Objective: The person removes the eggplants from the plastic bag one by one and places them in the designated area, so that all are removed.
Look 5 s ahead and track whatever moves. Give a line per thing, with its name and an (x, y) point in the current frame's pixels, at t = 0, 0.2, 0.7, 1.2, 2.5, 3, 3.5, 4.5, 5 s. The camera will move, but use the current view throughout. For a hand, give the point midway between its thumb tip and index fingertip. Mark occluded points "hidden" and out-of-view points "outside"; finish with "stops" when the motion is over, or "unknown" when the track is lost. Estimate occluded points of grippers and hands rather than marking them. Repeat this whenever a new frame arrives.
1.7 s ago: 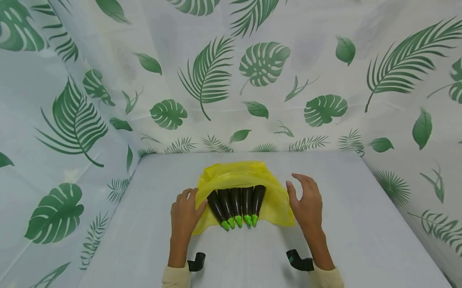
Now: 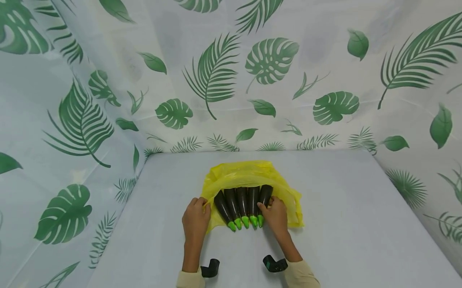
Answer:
dark purple eggplant with green stem: (263, 203) (264, 203) (264, 208) (257, 224) (313, 188) (319, 189) (313, 194) stops
right hand: (270, 203) (271, 203) (274, 204) (267, 222) (323, 187) (329, 186) (323, 192) stops

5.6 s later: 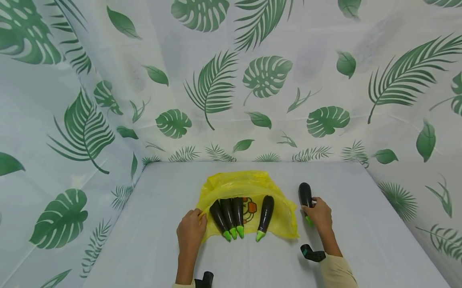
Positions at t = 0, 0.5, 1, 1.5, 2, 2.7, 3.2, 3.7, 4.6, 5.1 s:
right hand: (315, 203) (316, 202) (319, 199) (317, 185) (299, 174) (249, 209) (261, 219) (269, 221) stops

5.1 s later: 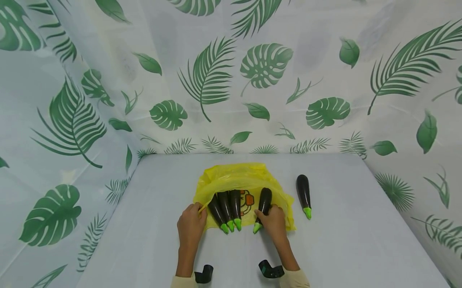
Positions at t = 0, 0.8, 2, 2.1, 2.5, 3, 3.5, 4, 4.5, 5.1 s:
dark purple eggplant with green stem: (263, 208) (261, 208) (247, 218) (247, 217) (255, 207) (278, 195) (312, 186) (324, 188) (326, 190) (322, 193)
right hand: (269, 212) (268, 209) (256, 217) (256, 215) (264, 205) (287, 195) (320, 186) (332, 190) (334, 192) (331, 195)

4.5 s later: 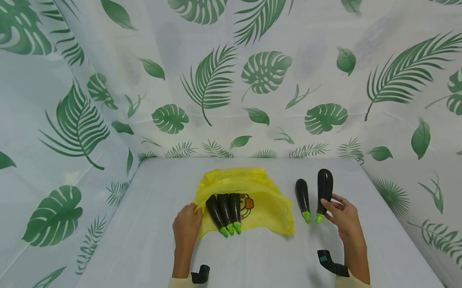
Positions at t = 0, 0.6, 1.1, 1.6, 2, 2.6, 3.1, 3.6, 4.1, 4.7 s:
dark purple eggplant with green stem: (324, 194) (320, 197) (317, 198) (315, 198) stops
right hand: (332, 196) (329, 199) (327, 202) (325, 201) (324, 202) (325, 202) (327, 200) (328, 200) (333, 194) (326, 182)

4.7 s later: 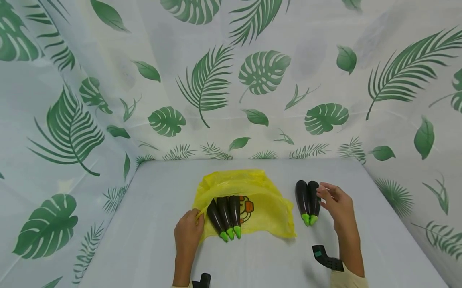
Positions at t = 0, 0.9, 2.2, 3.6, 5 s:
right hand: (328, 184) (286, 202) (258, 213) (245, 215) (242, 214)

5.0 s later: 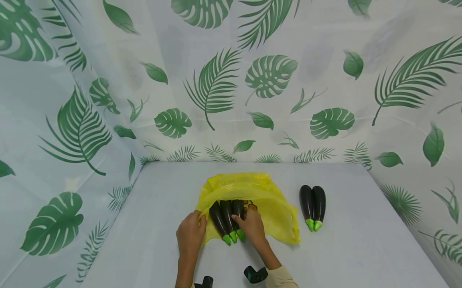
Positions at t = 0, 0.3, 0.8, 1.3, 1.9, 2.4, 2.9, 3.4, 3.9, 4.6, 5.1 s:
dark purple eggplant with green stem: (238, 218) (239, 219) (240, 219) (242, 221) (244, 228) (240, 234) (238, 234) (250, 222) (275, 207) (317, 200) (336, 208)
right hand: (246, 217) (246, 218) (248, 219) (250, 221) (253, 226) (247, 232) (246, 231) (258, 219) (283, 206) (325, 199) (346, 207)

